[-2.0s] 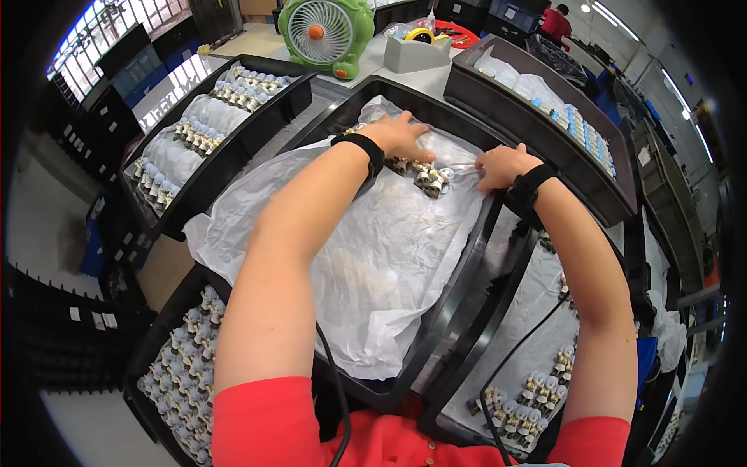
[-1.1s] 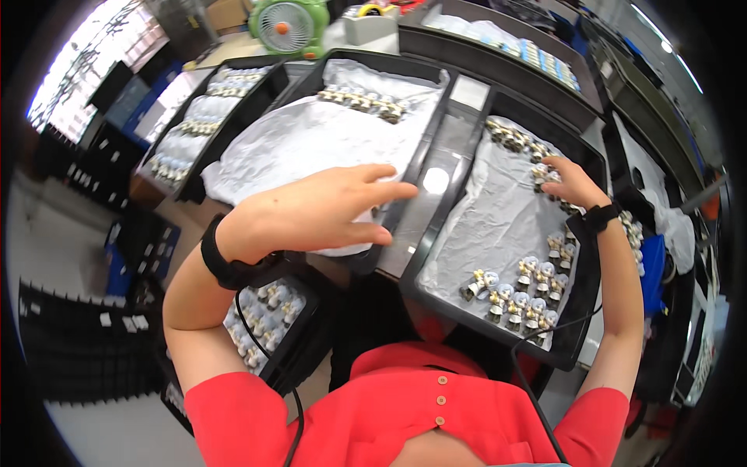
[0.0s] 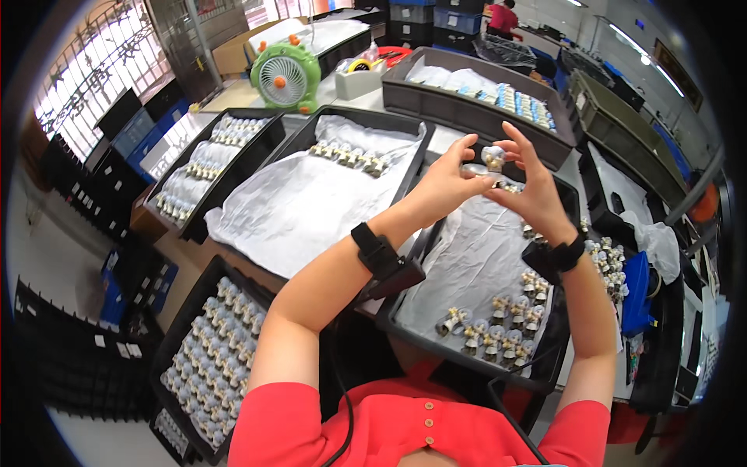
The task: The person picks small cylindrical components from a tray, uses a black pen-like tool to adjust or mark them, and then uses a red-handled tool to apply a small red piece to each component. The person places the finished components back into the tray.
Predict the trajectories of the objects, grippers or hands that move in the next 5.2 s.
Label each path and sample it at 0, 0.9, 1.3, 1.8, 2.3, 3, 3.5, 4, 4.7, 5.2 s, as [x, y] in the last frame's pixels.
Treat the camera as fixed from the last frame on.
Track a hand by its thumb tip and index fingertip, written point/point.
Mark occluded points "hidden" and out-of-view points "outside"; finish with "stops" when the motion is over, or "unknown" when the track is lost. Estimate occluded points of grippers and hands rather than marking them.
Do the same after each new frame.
small white-and-gold figurine: [494, 159] [485, 184] [483, 189] [434, 140] [413, 139] [414, 145] stops
small white-and-gold figurine: hidden hidden hidden hidden hidden hidden [525, 218] [479, 203] [473, 197] [474, 196]
left hand: [492, 180]/[475, 140] [468, 171]/[484, 172] [465, 165]/[492, 182] [443, 133]/[443, 136] [419, 144]/[408, 143] [409, 117]/[404, 115] [512, 232]/[518, 227] [474, 202]/[474, 182] [474, 202]/[470, 177] [471, 193]/[470, 171]
right hand: [490, 193]/[507, 124] [471, 217]/[504, 152] [465, 225]/[503, 152] [478, 210]/[504, 150] [486, 201]/[495, 160] [511, 186]/[507, 175] [527, 228]/[524, 210] [475, 215]/[478, 184] [468, 224]/[474, 174] [464, 223]/[479, 169]

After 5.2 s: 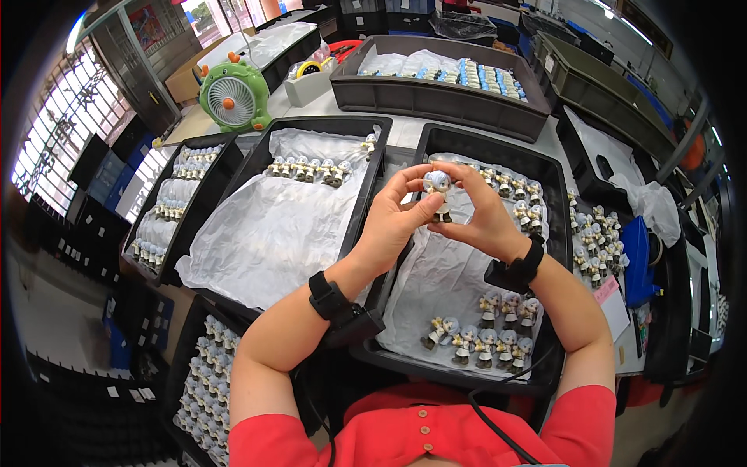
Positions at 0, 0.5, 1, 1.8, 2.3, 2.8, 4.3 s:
left hand: [434, 193]/[431, 167] [434, 190]/[442, 173] [423, 181]/[449, 177] [426, 180]/[444, 162] [415, 174]/[434, 160] [417, 176]/[435, 160] [432, 196]/[426, 184]
right hand: [434, 226]/[439, 164] [435, 223]/[444, 160] [429, 231]/[453, 147] [435, 219]/[453, 155] [437, 219]/[445, 172] [437, 219]/[445, 181] [454, 186]/[456, 170]

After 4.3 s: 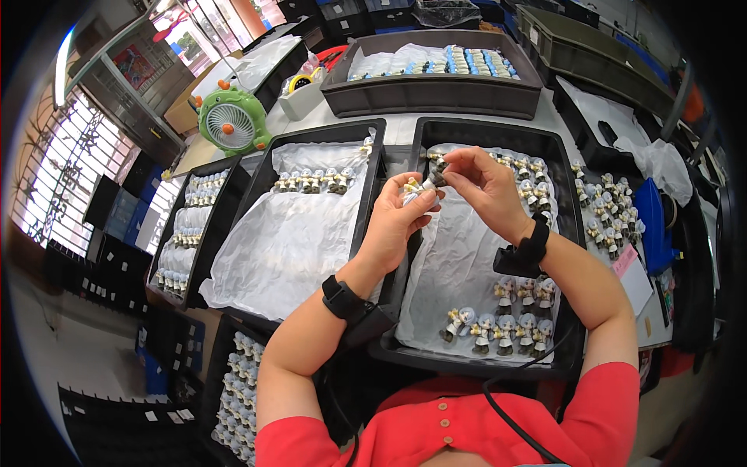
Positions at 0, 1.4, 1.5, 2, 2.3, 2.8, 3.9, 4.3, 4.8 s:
small white-and-gold figurine: [423, 187] [399, 190] [407, 190] [406, 195] [414, 195] [416, 199] [419, 199] stops
black pen-like tool: hidden hidden hidden [581, 254] [585, 248] [612, 156] [475, 199] [478, 196] [479, 191]
left hand: [429, 190]/[424, 179] [414, 192]/[398, 184] [421, 192]/[403, 184] [416, 195]/[406, 184] [423, 197]/[417, 178] [428, 198]/[428, 180] [429, 191]/[436, 180] stops
right hand: [451, 176]/[449, 160] [567, 100]/[552, 86] [609, 137]/[600, 128] [585, 237]/[587, 235] [584, 264]/[590, 246] [612, 150]/[600, 162] [440, 192]/[442, 180] stops

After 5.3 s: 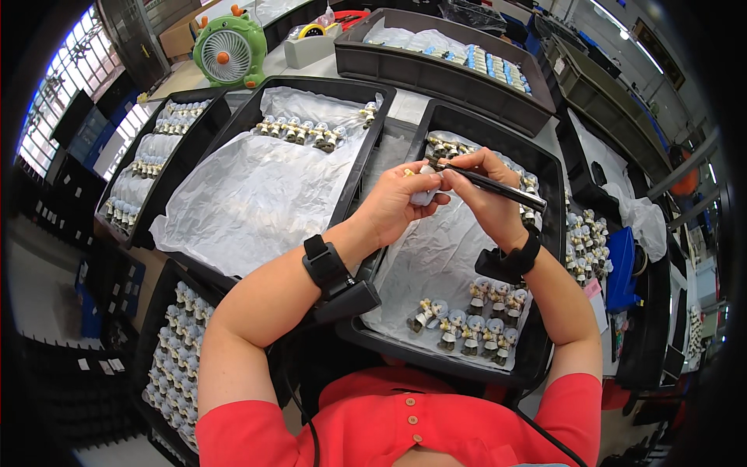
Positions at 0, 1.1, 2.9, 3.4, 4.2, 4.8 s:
black pen-like tool: [490, 186] [494, 181] [495, 183] [495, 182] [492, 182] [507, 177]
right hand: [449, 173]/[453, 165] [450, 171]/[454, 165] [452, 172]/[457, 167] [454, 170]/[457, 166] [450, 172]/[455, 167] [465, 166]/[469, 164]

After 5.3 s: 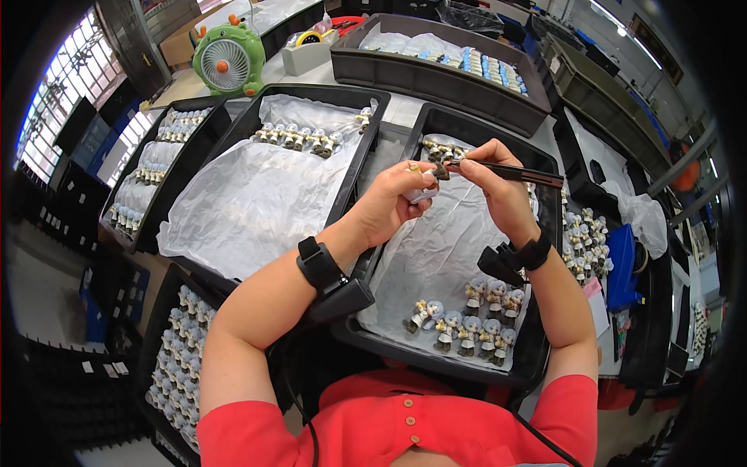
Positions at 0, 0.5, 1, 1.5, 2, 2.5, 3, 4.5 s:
small white-and-gold figurine: [427, 180] [423, 174] [403, 186] [399, 190] [399, 191] [394, 192] [387, 184] [418, 182]
black pen-like tool: [508, 172] [505, 171] [477, 211] [466, 220] [462, 216] [536, 158] [592, 275] hidden
left hand: [429, 174]/[433, 168] [425, 162]/[427, 162] [409, 148]/[411, 168] [407, 153]/[406, 173] [408, 154]/[408, 174] [407, 156]/[407, 175] [396, 151]/[403, 170] [414, 142]/[420, 166]
right hand: [466, 162]/[469, 163] [468, 165]/[469, 161] [432, 209]/[435, 199] [418, 215]/[423, 203] [414, 217]/[418, 205] [505, 148]/[493, 147] [578, 287]/[582, 285] [452, 197]/[445, 187]

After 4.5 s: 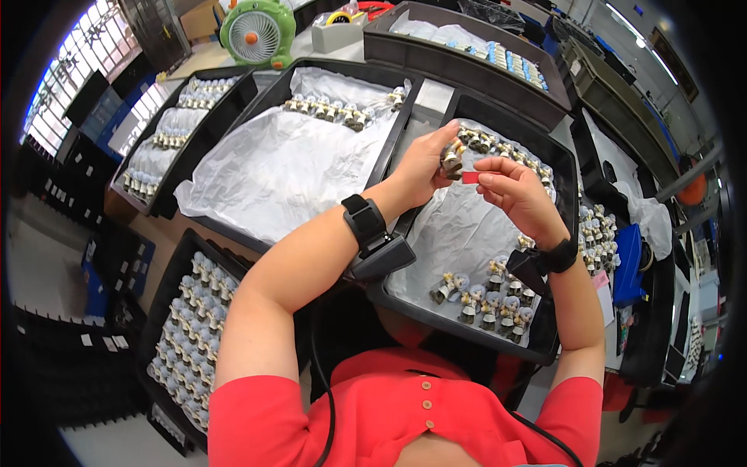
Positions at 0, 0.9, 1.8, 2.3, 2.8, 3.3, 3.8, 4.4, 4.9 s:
small white-and-gold figurine: [452, 158] [458, 164] [469, 161] [469, 170] [472, 169] [471, 178] [467, 179] stops
small flat red tool: [472, 177] [479, 178] [507, 169] [499, 168] [494, 170] [510, 174] [490, 190] [487, 184] [475, 191]
left hand: [452, 120]/[455, 143] [463, 122]/[461, 149] [472, 149]/[478, 155] [471, 157]/[472, 161] [480, 160]/[473, 160] [482, 149]/[472, 167] [487, 148]/[462, 164] [485, 148]/[471, 164] [485, 155]/[472, 171]
right hand: [485, 173]/[477, 164] [490, 176]/[485, 172] [495, 171]/[498, 161] [496, 170]/[499, 166] [494, 170]/[498, 166] [504, 180]/[501, 168] [489, 200]/[486, 188] [486, 194]/[487, 181] [477, 202]/[477, 186]

